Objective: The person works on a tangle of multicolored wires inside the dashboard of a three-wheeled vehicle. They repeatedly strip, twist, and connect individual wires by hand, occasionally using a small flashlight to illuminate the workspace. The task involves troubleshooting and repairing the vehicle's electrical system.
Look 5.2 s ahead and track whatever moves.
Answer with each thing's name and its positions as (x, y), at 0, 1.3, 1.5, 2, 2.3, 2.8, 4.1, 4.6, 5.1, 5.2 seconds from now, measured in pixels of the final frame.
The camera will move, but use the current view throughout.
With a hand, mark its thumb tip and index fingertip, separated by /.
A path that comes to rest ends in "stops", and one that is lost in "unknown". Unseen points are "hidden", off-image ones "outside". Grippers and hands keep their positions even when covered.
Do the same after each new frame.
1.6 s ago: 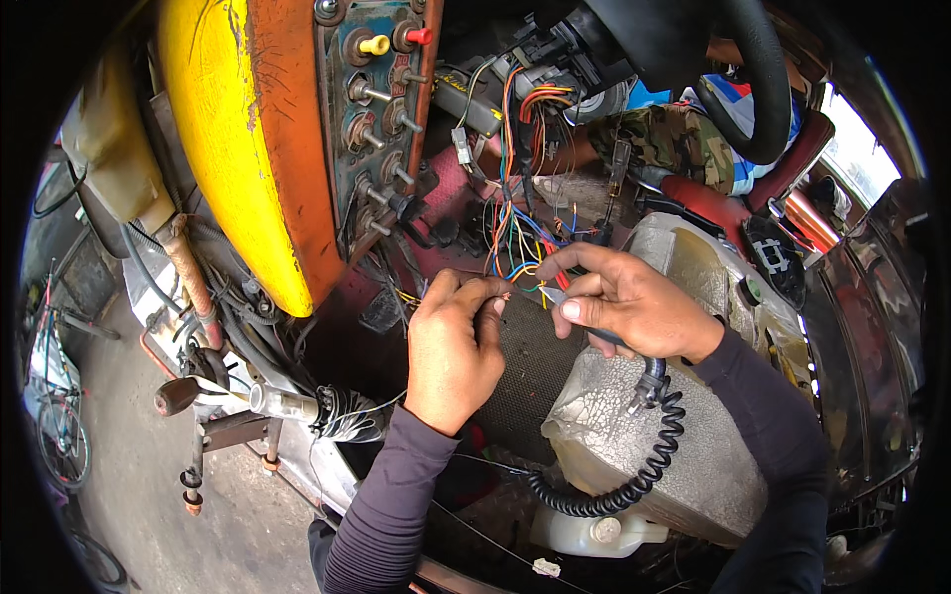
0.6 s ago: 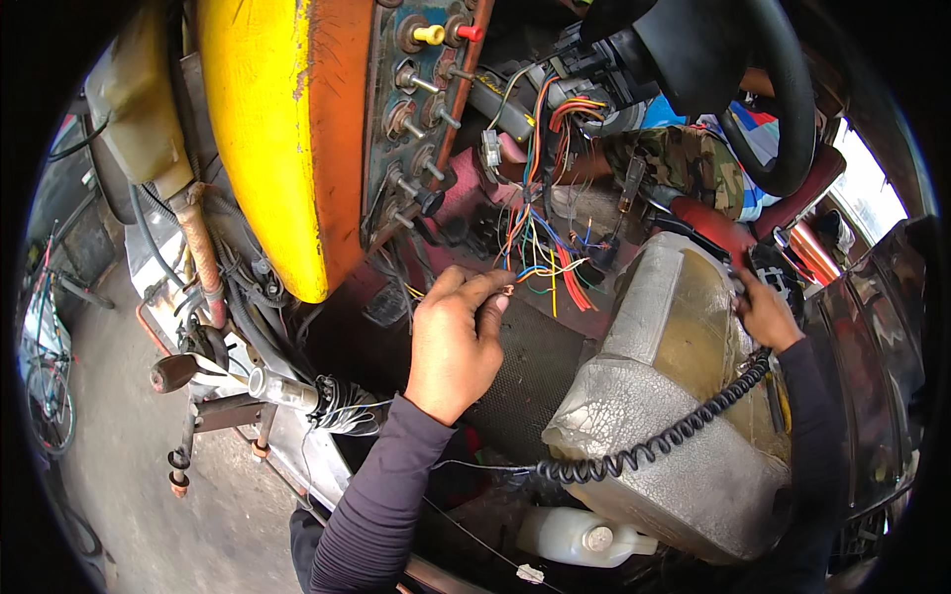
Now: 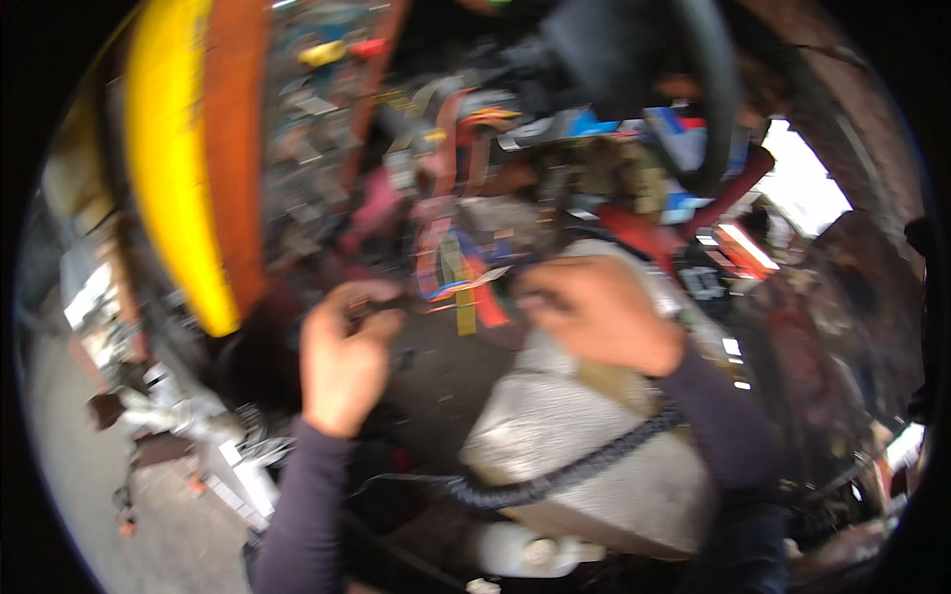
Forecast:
bundle of multicolored wires: (456, 270) (452, 268) (449, 267) (445, 269) (449, 270) (448, 268) (448, 264) (451, 250) stops
left hand: (388, 308)/(393, 294) (427, 318)/(424, 309) (424, 320)/(422, 309) (413, 321)/(412, 312) (409, 322)/(410, 312) (407, 323)/(409, 313) (409, 323)/(413, 307) (438, 277)/(440, 268) (448, 292)/(450, 281) (450, 291)/(452, 284)
right hand: (544, 308)/(546, 297) (477, 325)/(466, 309) (469, 326)/(456, 312) (479, 329)/(470, 315) (492, 322)/(482, 313) (495, 309)/(488, 298) (487, 306)/(476, 295) (472, 284)/(468, 297) stops

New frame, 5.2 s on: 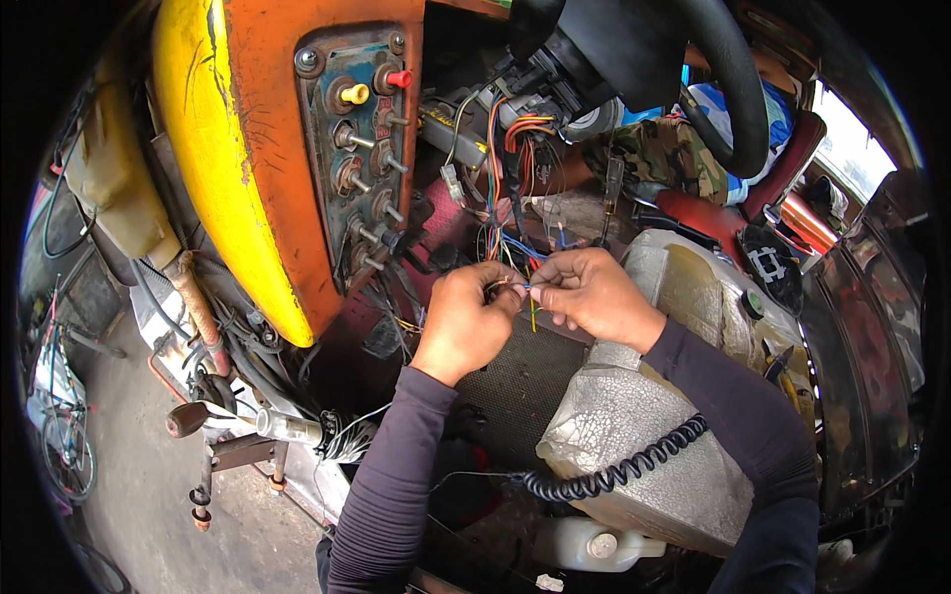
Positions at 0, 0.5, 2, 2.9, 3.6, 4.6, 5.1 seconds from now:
left hand: (514, 293)/(516, 286) (512, 289)/(513, 284) (484, 288)/(480, 282) (500, 322)/(500, 311) (501, 320)/(494, 316) (519, 334)/(511, 326) (495, 320)/(490, 312)
right hand: (532, 292)/(533, 293) (532, 286)/(534, 300) (532, 319)/(527, 301) (522, 323)/(516, 314) (536, 337)/(536, 325) (510, 286)/(512, 280) (547, 338)/(535, 320)

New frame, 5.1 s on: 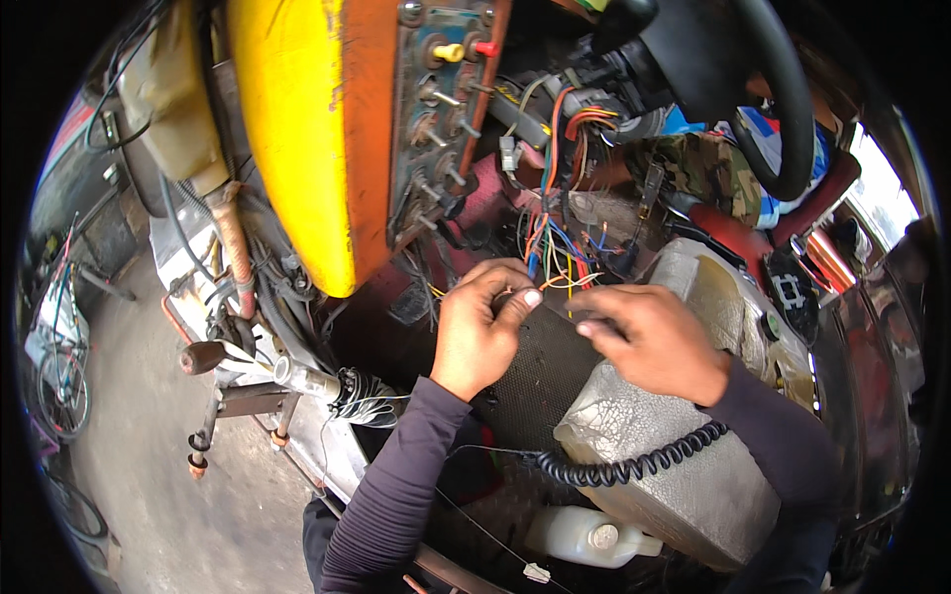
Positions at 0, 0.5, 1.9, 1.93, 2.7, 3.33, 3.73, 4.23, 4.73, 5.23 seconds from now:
black test light probe with coiled cord: hidden hidden hidden hidden (758, 356) (641, 365) (644, 365) (643, 347) (694, 319) (732, 314)
left hand: (532, 298)/(528, 290) (531, 301)/(529, 304) (516, 308)/(512, 304) (513, 306)/(509, 303) (546, 300)/(545, 294) stops
right hand: (583, 322)/(573, 303) (547, 309)/(543, 292) (642, 339)/(643, 327) (677, 340)/(679, 330) (735, 384)/(749, 352) (605, 349)/(590, 275) (608, 340)/(586, 281) (602, 321)/(572, 255) (632, 280)/(608, 182) (676, 268)/(633, 147)

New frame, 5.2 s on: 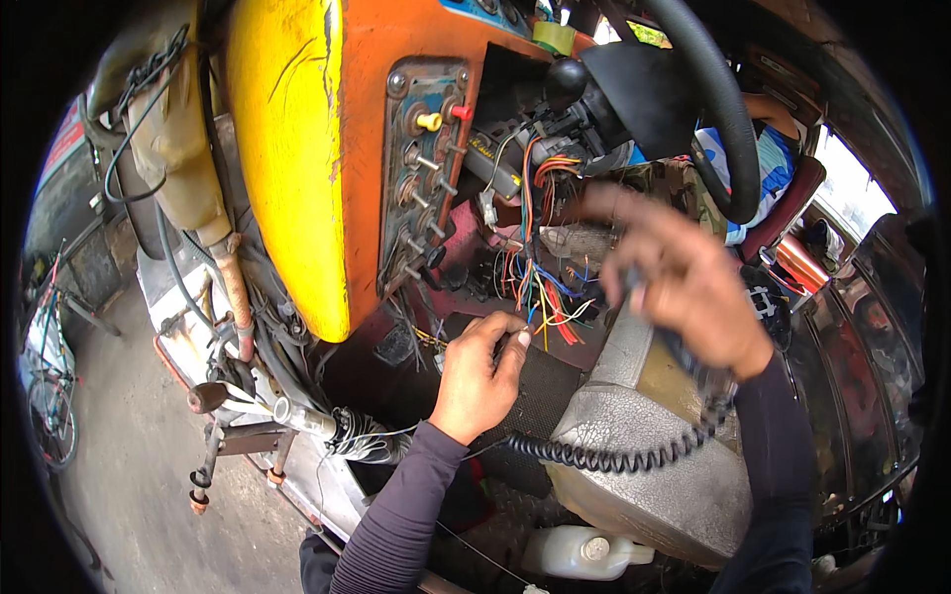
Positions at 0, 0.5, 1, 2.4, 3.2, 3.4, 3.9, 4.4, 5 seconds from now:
black test light probe with coiled cord: (672, 339) (618, 377) (620, 375) (615, 189) (607, 196) (608, 194) (615, 192) (609, 199) (617, 193)
bundle of multicolored wires: (541, 294) (541, 293) (541, 288) (553, 215) stops
left hand: (521, 340)/(520, 334) (521, 343)/(520, 336) (521, 341)/(519, 335) (527, 246)/(534, 240) (526, 244)/(533, 244) (524, 245)/(533, 246) (524, 243)/(534, 243) stops
right hand: (633, 301)/(594, 194) (589, 354)/(550, 305) (593, 352)/(550, 316) (573, 124)/(564, 79) (573, 126)/(555, 87) (579, 122)/(563, 81) (580, 121)/(561, 82) (578, 122)/(557, 85) (596, 129)/(565, 84)

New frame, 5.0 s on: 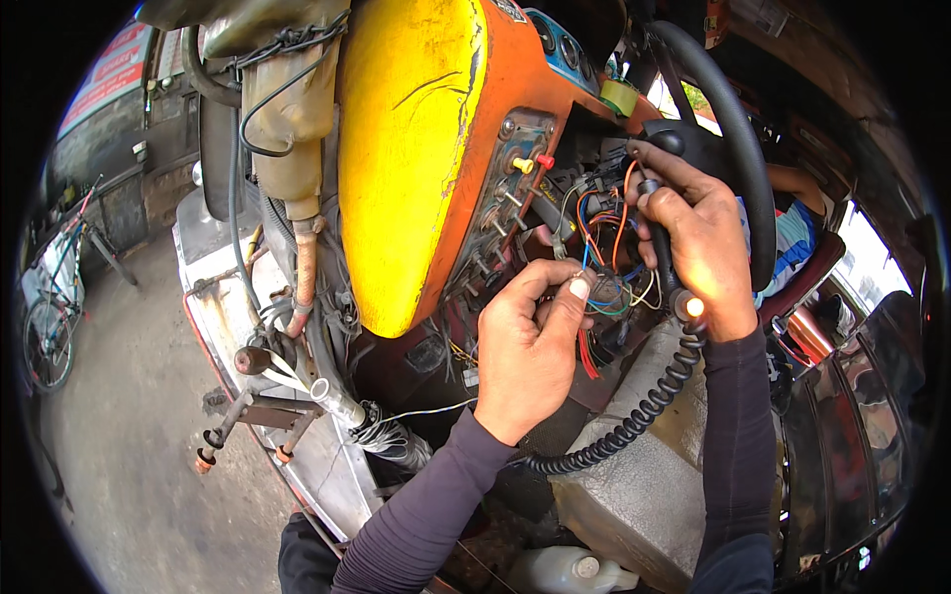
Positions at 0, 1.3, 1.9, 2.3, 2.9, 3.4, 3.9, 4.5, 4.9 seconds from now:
black test light probe with coiled cord: (663, 252) (711, 396) (717, 404) (722, 411) stops
bundle of multicolored wires: (606, 267) (590, 318) (583, 331) (580, 334) (578, 337) stops
left hand: (580, 282)/(585, 277) (546, 336)/(550, 333) (547, 359)/(548, 350) (547, 359)/(547, 351) (547, 364)/(548, 353) stops
right hand: (652, 196)/(631, 151) (705, 390)/(704, 354) (651, 369)/(651, 339) (623, 360)/(623, 345) (609, 380)/(614, 371) (607, 381)/(610, 368) (605, 372)/(611, 368) (606, 371)/(610, 370) (602, 372)/(603, 373)

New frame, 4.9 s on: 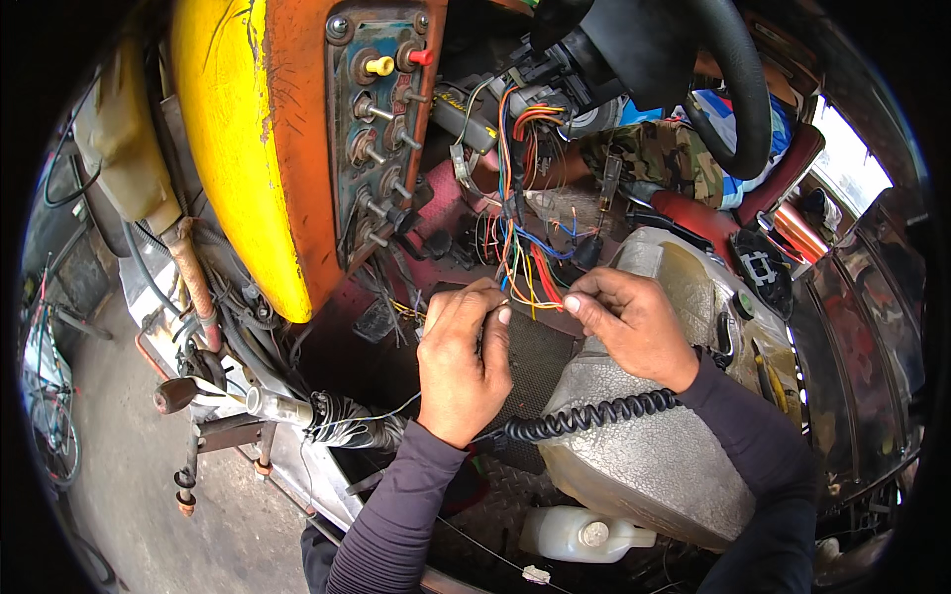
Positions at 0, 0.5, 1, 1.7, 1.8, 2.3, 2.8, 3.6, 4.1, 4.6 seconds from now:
right hand: (569, 305)/(573, 304) (564, 305)/(572, 310) (565, 299)/(570, 319) (571, 291)/(576, 327) stops

